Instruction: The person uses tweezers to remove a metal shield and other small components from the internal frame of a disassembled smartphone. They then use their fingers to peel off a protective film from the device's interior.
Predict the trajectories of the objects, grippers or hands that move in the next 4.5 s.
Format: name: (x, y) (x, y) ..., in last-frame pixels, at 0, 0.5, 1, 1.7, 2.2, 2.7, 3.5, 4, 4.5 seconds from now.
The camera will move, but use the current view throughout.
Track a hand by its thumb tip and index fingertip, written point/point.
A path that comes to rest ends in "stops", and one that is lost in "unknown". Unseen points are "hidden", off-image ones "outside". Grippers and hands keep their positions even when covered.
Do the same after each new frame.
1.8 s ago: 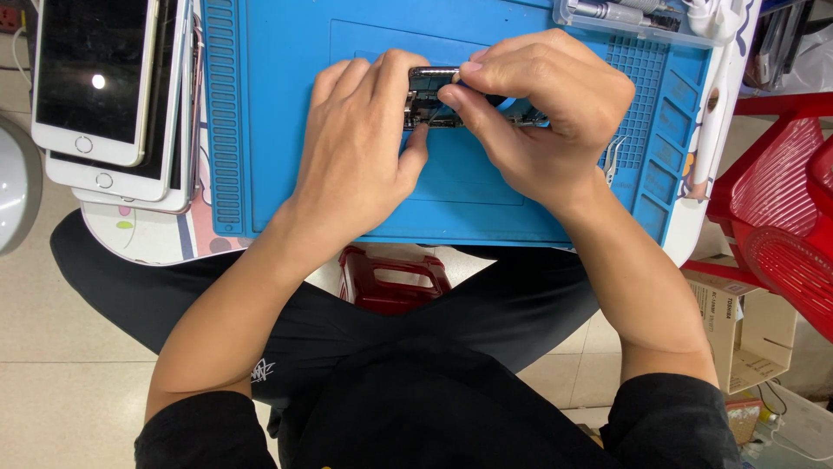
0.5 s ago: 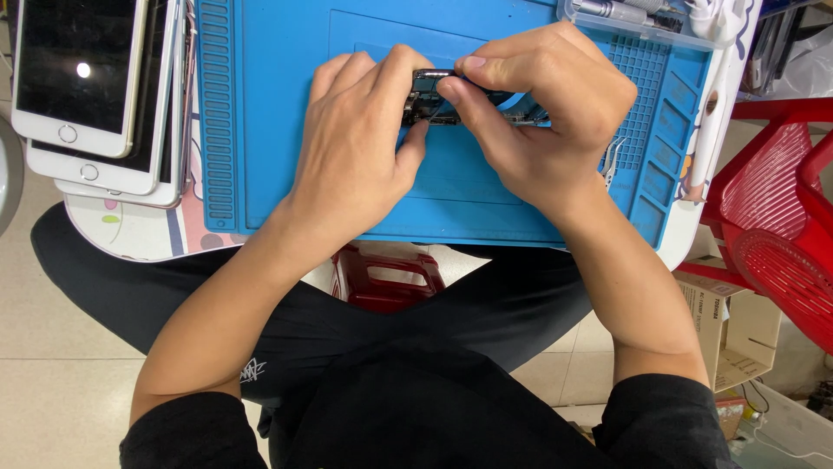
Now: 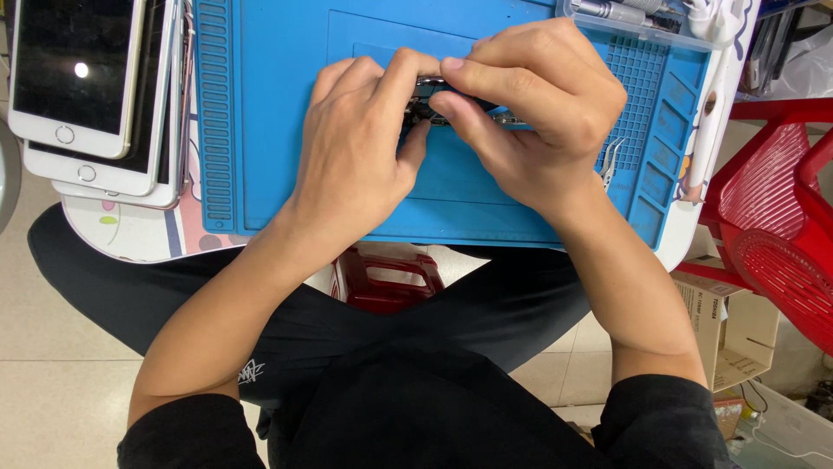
right hand: (441, 80)/(444, 75) (441, 68)/(445, 68) (433, 78)/(450, 75) (450, 70)/(435, 72) (444, 74)/(432, 84) (442, 69)/(435, 68) (446, 63)/(434, 67) (459, 62)/(440, 60) (451, 75)/(445, 74)

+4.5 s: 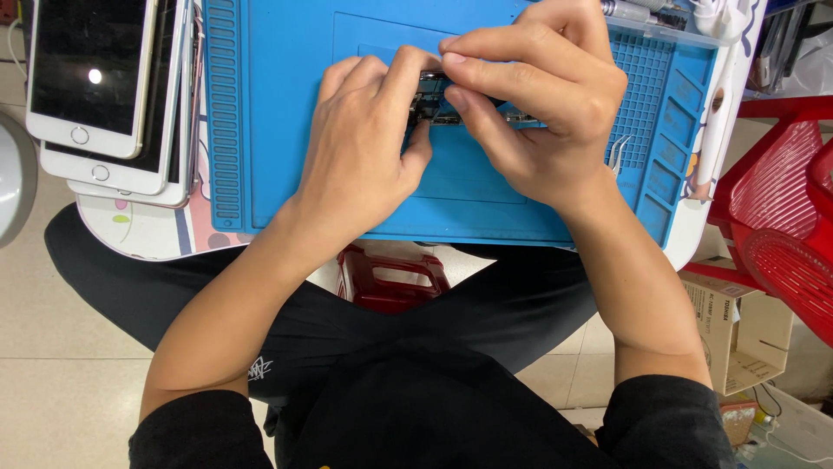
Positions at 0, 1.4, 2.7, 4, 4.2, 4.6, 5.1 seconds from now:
disassembled smartphone frame: (478, 100) (474, 101) (474, 98) (488, 82) (467, 59) (462, 45) (461, 64)
left hand: (416, 120)/(432, 74) (410, 122)/(427, 79) (416, 119)/(431, 73) (420, 106)/(424, 48) (413, 97)/(396, 2) (418, 84)/(409, 32) (424, 88)/(413, 51)
right hand: (451, 73)/(446, 72) (447, 62)/(431, 71) (444, 69)/(448, 75) outside (604, 12)/(563, 11) (469, 83)/(460, 94) (471, 82)/(474, 100)

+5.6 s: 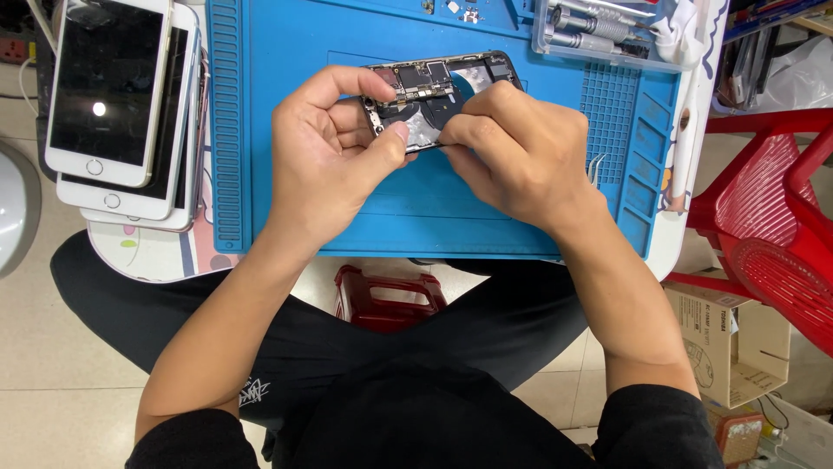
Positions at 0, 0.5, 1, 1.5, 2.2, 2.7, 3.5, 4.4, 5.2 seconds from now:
disassembled smartphone frame: (440, 100) (466, 73) (451, 59) (458, 61) (457, 65) (510, 92) (505, 94) (478, 91) (450, 111)
left hand: (408, 129)/(390, 101) (423, 136)/(388, 107) (411, 122)/(369, 103) (416, 130)/(381, 130) (409, 124)/(381, 114) (427, 140)/(417, 152) (441, 156)/(420, 136) (436, 153)/(419, 111) (423, 154)/(418, 137)
right hand: (452, 114)/(452, 132) (463, 110)/(470, 114) (491, 72)/(492, 93) (490, 72)/(511, 76) (502, 75)/(495, 84) (479, 111)/(477, 136) (493, 123)/(475, 145) (471, 124)/(463, 141) (457, 150)/(473, 147)

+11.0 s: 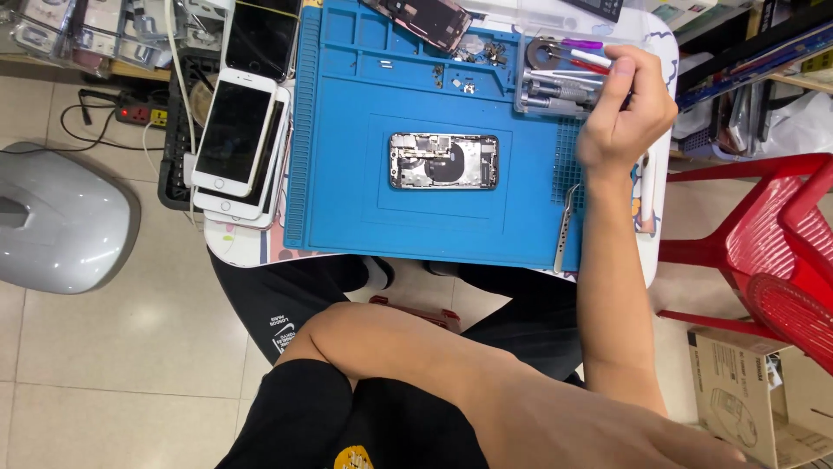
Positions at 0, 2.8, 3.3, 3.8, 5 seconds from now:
small blue screwdriver: (592, 60) hidden hidden hidden (650, 213)

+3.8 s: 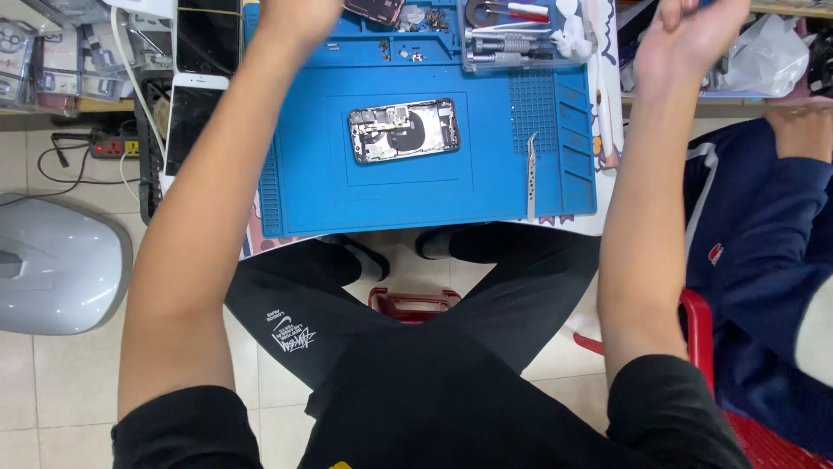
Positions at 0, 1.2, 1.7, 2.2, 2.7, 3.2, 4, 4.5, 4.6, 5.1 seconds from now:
small blue screwdriver: hidden (604, 148) (599, 157) (603, 151) (598, 161) (611, 150) (601, 132) (595, 115) (598, 108) (531, 20)

